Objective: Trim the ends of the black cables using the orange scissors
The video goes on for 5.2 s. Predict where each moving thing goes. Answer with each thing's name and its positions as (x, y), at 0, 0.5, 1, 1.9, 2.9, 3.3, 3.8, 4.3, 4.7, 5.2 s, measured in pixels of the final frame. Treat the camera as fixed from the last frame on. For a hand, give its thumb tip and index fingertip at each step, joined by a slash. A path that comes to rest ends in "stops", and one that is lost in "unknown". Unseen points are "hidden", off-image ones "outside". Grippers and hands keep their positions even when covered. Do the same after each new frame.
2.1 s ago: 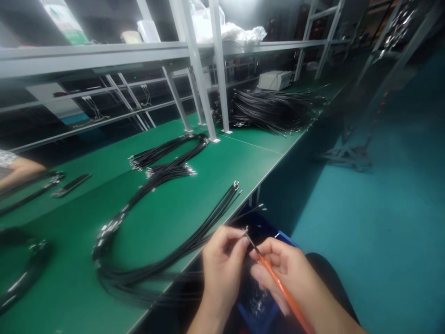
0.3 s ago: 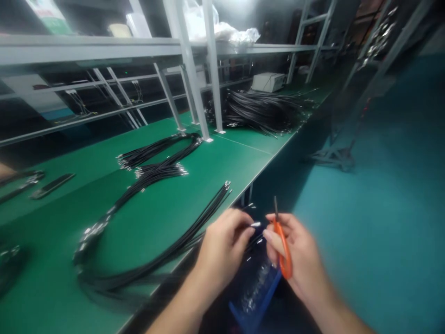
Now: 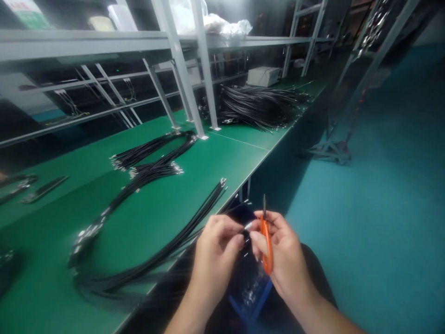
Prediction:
orange scissors: (266, 239) (261, 239) (252, 239) (244, 240) (242, 242) (242, 239) (238, 237) (235, 242) (241, 264) (243, 276)
black cable: (244, 230) (241, 234) (234, 233) (224, 233) (222, 235) (222, 234) (218, 233) (219, 234) (210, 229) (217, 233)
left hand: (234, 238)/(239, 235) (233, 242)/(235, 246) (231, 239)/(230, 245) (220, 234)/(217, 239) (209, 242)/(221, 236) (221, 245)/(220, 244) (219, 240)/(215, 245) (220, 243)/(219, 244) (209, 236)/(208, 235) (215, 240)/(215, 241)
right hand: (245, 230)/(254, 218) (239, 227)/(250, 215) (235, 230)/(240, 219) (227, 232)/(232, 221) (224, 233)/(231, 222) (224, 231)/(231, 220) (220, 228)/(231, 215) (223, 239)/(218, 229) (224, 261)/(228, 236) (208, 266)/(216, 257)

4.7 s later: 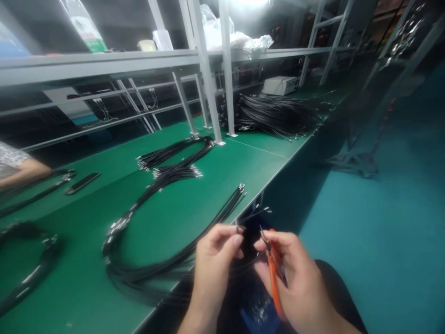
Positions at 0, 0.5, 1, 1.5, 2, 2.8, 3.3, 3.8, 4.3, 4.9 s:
orange scissors: (273, 269) (277, 282) (278, 281) (280, 284) (283, 282) (301, 235) (309, 241) (308, 245) (300, 241) (287, 248)
black cable: (239, 230) (246, 234) (249, 235) (249, 236) (252, 234) hidden hidden hidden hidden hidden
black cable: hidden hidden hidden hidden hidden (250, 230) (276, 231) (278, 236) (272, 240) (262, 235)
left hand: (239, 236)/(238, 236) (244, 241)/(244, 243) (246, 242)/(246, 244) (246, 242)/(247, 246) (246, 238)/(248, 239) (235, 246)/(240, 239) (268, 238)/(273, 236) (270, 243)/(278, 246) (267, 245)/(273, 248) (259, 236)/(259, 241)
right hand: (253, 264)/(258, 239) (240, 266)/(245, 259) (243, 262)/(249, 265) (246, 272)/(252, 268) (254, 272)/(259, 267) (279, 220)/(281, 213) (283, 226)/(290, 216) (281, 227)/(290, 216) (275, 229)/(277, 218) (264, 237)/(269, 226)

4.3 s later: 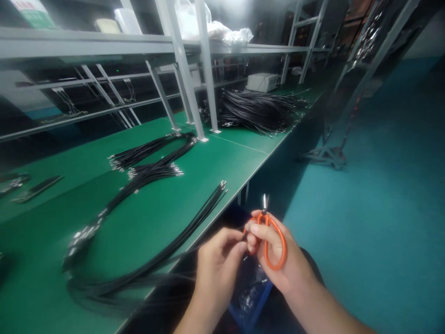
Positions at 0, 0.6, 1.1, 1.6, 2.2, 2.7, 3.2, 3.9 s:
orange scissors: (270, 237) (257, 244) (255, 241) (250, 238) (245, 235) (253, 235) (250, 245) (255, 245)
black cable: (245, 238) (235, 234) (231, 232) (226, 228) (227, 233) (224, 233) stops
left hand: (241, 243)/(246, 245) (231, 235)/(231, 240) (223, 233)/(223, 237) (218, 237)/(223, 230) (226, 238)/(225, 245) (222, 241)/(218, 247) (220, 239)/(217, 247) (219, 243)/(214, 248)
right hand: (248, 227)/(250, 216) (236, 235)/(242, 224) (236, 232)/(239, 223) (231, 227)/(235, 218) (222, 224)/(235, 212) (229, 225)/(239, 214) (233, 229)/(239, 221) (232, 228)/(242, 219)

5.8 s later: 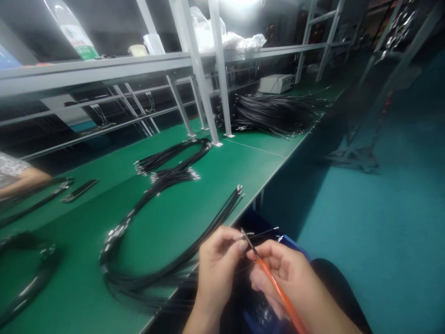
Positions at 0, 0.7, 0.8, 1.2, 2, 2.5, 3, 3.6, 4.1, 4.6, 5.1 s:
orange scissors: (273, 281) (276, 283) (276, 286) (275, 283) (280, 291) (269, 246) (282, 245) (290, 267) (292, 270) (288, 270) (311, 245)
black cable: (243, 237) (242, 235) (243, 236) (245, 238) (244, 235) (254, 240) (252, 235) (242, 239) (246, 245) (247, 244) hidden
left hand: (242, 244)/(239, 245) (240, 241)/(238, 242) (239, 240)/(239, 243) (241, 242)/(241, 246) (238, 241)/(241, 242) (249, 249)/(254, 250) (247, 243)/(247, 246) (239, 248)/(239, 251) (240, 253)/(240, 255) (242, 253)/(238, 254) (262, 267)/(264, 266)
right hand: (241, 277)/(244, 263) (248, 286)/(250, 274) (248, 288)/(248, 277) (243, 277)/(246, 268) (249, 292)/(252, 277) (247, 235)/(257, 221) (261, 235)/(268, 221) (277, 285)/(257, 265) (279, 279)/(260, 277) (268, 285)/(259, 278) (280, 235)/(287, 225)

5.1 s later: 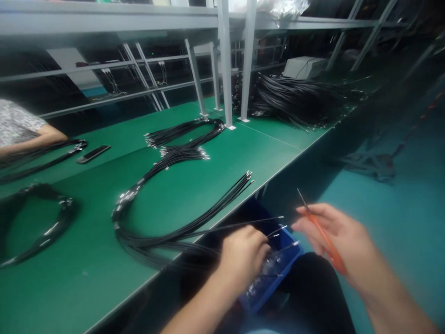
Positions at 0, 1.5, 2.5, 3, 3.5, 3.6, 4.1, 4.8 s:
orange scissors: (321, 234) (311, 229) (287, 232) (288, 229) (285, 226) (285, 225) stops
black cable: (270, 238) (283, 222) (272, 220) (266, 217) (264, 210) (264, 210) (262, 213) (258, 213)
left hand: (262, 247)/(264, 247) (276, 229)/(277, 232) (271, 218)/(265, 224) (262, 212)/(262, 217) (250, 214)/(262, 210) (251, 216)/(263, 215) (260, 222)/(257, 222) (255, 219)/(251, 224)
right hand: (291, 220)/(297, 213) (286, 215)/(298, 204) (266, 217)/(275, 209) (267, 217)/(273, 207) (268, 212)/(271, 204) (267, 212)/(271, 202) (265, 209)/(272, 200) (262, 207)/(275, 197)

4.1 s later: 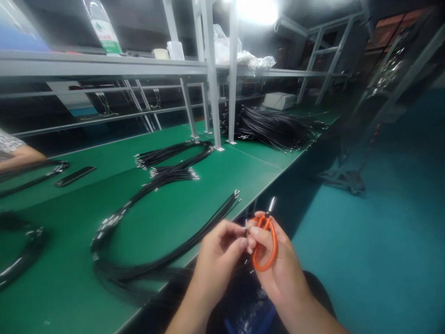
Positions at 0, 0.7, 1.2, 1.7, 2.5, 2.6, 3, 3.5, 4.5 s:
orange scissors: (265, 238) (265, 240) (262, 247) (270, 244) (265, 243) (269, 249) (265, 273) (266, 276) (270, 277)
black cable: (247, 232) (243, 231) (244, 231) (243, 232) (241, 231) (237, 230) (240, 229) (243, 234) (245, 233)
left hand: (245, 240)/(243, 241) (241, 237)/(238, 243) (242, 240)/(239, 246) (241, 239)/(239, 244) (238, 239)/(238, 242) (235, 236)/(234, 238) (237, 236)/(237, 235) (241, 239)/(241, 240) (241, 239)/(241, 240)
right hand: (249, 227)/(254, 218) (247, 225)/(257, 216) (244, 232)/(249, 220) (252, 231)/(260, 218) (256, 238)/(254, 229) (256, 247)/(259, 231) (238, 264)/(239, 261) (236, 259)/(240, 257) (238, 261)/(244, 261)

